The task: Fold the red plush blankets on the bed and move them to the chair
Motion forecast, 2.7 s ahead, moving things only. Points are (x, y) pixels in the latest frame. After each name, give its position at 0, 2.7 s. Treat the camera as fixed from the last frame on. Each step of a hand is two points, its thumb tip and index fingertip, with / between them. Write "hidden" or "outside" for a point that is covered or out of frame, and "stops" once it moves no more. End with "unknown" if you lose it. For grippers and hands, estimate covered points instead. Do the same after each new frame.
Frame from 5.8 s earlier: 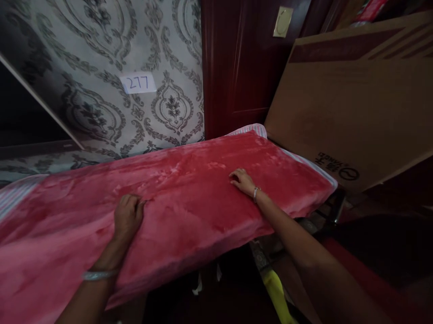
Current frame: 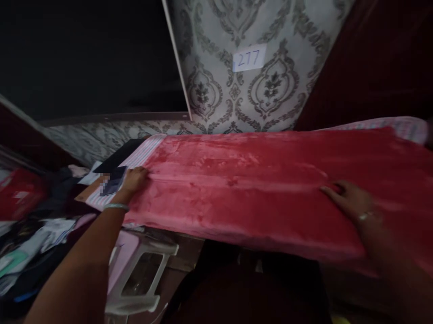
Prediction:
right hand: (322, 186)/(326, 187) (320, 189)/(314, 180)

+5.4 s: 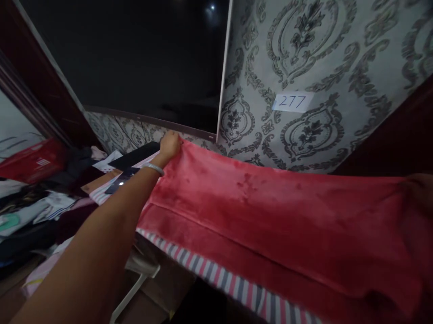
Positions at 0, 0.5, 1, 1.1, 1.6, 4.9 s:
red plush blanket: (304, 229) (302, 226) (298, 222) (306, 226) (320, 242) (289, 239)
left hand: (180, 142)/(180, 140) (194, 157)/(192, 153) (171, 178)/(168, 179) (167, 183)/(163, 183) (167, 192)/(162, 194) unknown

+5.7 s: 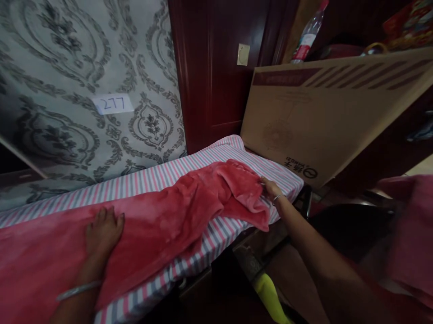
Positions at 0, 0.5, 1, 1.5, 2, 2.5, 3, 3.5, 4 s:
red plush blanket: (152, 227) (152, 230) (152, 229) (150, 233) (135, 238) (141, 234) (146, 235) (151, 236) (151, 233)
left hand: (121, 214)/(113, 209) (121, 213)/(112, 209) (120, 214)/(113, 209) (119, 215)/(115, 210) (148, 244)/(143, 234) (163, 237)/(158, 238) (164, 218)/(163, 218) (178, 225)/(175, 223) (178, 217)/(171, 218)

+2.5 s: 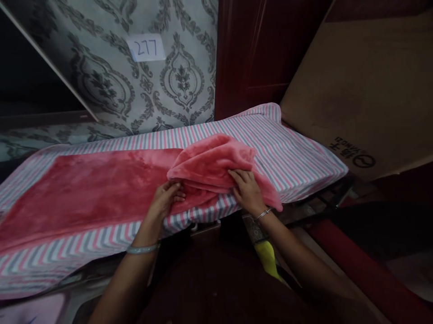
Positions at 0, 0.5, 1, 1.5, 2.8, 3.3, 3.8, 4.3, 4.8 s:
red plush blanket: (166, 178) (170, 178) (174, 181) (174, 178) (231, 166) (233, 171) (229, 172) (236, 169) (250, 163)
left hand: (183, 185)/(179, 185) (186, 169)/(184, 169) (197, 179)/(195, 176) (198, 171)/(191, 171) (297, 48)/(302, 46) (266, 119)/(265, 118) (260, 116)/(258, 118) (266, 116)/(259, 119) unknown
right hand: (234, 186)/(225, 173) (286, 179)/(276, 170) (280, 203)/(274, 193) (268, 209)/(286, 192) (371, 116)/(371, 126) (326, 147)/(324, 152) (331, 147)/(328, 151) (333, 146)/(331, 148) (337, 146)/(342, 143)

